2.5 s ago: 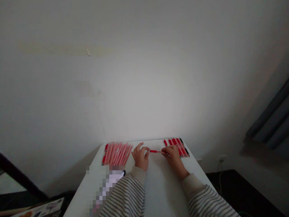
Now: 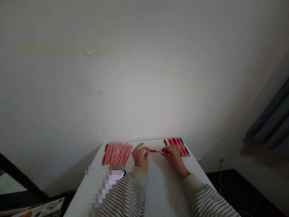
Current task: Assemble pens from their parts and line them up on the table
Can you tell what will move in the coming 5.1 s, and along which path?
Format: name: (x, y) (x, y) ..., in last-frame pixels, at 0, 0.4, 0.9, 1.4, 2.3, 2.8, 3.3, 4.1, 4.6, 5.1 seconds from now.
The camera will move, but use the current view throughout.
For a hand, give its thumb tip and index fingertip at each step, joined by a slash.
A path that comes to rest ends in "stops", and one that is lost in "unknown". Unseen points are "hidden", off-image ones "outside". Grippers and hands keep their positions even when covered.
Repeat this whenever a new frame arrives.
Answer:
red retractable pen: (159, 151) (159, 151) (160, 151) (160, 152) (160, 153) (159, 151) (162, 149) (173, 152) stops
left hand: (148, 150)/(148, 150) (148, 149)/(148, 151) (149, 150)/(149, 150) (149, 151)/(150, 152) (149, 152)/(150, 153) (147, 150)/(147, 149) (152, 153)/(152, 151) (160, 167)/(160, 157) stops

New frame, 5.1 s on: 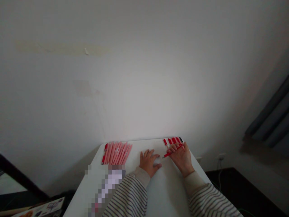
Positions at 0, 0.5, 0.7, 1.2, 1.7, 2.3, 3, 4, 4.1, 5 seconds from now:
red retractable pen: (173, 151) (172, 151) (173, 151) (172, 151) (172, 149) (167, 149) (159, 154) (161, 157) (162, 157) (164, 152)
left hand: (161, 166)/(159, 156) (161, 166)/(159, 156) (161, 166)/(159, 156) (161, 166)/(159, 156) (159, 163)/(157, 154) (152, 152)/(152, 146) (151, 153)/(152, 151) (150, 154)/(152, 152) (151, 154)/(152, 152) (156, 147)/(157, 144)
right hand: (183, 141)/(179, 147) (181, 141)/(180, 147) (181, 141)/(179, 147) (182, 140)/(178, 147) (175, 145)/(175, 140) (164, 150)/(164, 145) (159, 155)/(158, 153) (173, 149)/(172, 149) (173, 150)/(173, 149) (171, 157)/(170, 156)

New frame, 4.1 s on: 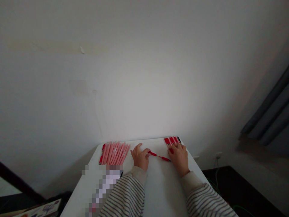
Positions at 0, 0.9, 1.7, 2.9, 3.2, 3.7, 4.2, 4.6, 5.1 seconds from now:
red retractable pen: (159, 157) (162, 151) (169, 145) (169, 145) (165, 144) stops
left hand: (148, 154)/(150, 152) (153, 146)/(155, 143) (162, 142)/(162, 141) (164, 143)/(163, 141) (161, 145)/(160, 143) (150, 154)/(150, 151) (139, 159)/(140, 155) (122, 160)/(123, 158) (119, 164)/(121, 162)
right hand: (171, 149)/(170, 148) (168, 157)/(167, 156) (169, 150)/(170, 151) (170, 150)/(170, 148) (170, 149)/(169, 146) (160, 151)/(157, 148) (146, 153)/(142, 149) (131, 153)/(126, 151) (130, 154)/(128, 154)

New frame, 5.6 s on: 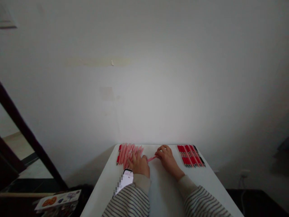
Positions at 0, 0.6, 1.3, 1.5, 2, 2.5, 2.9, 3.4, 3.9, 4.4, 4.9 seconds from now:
pink pen: (152, 159) (168, 158) stops
left hand: (144, 160)/(146, 161) (161, 158)/(161, 157) (159, 157)/(161, 159) (158, 158)/(161, 160) (159, 157)/(161, 158) (160, 158)/(161, 159) (157, 158)/(160, 160) (160, 158)/(161, 156) (158, 158)/(160, 160) (160, 159)/(160, 158) (160, 158)/(160, 157)
right hand: (157, 156)/(154, 155) (174, 157)/(172, 155) stops

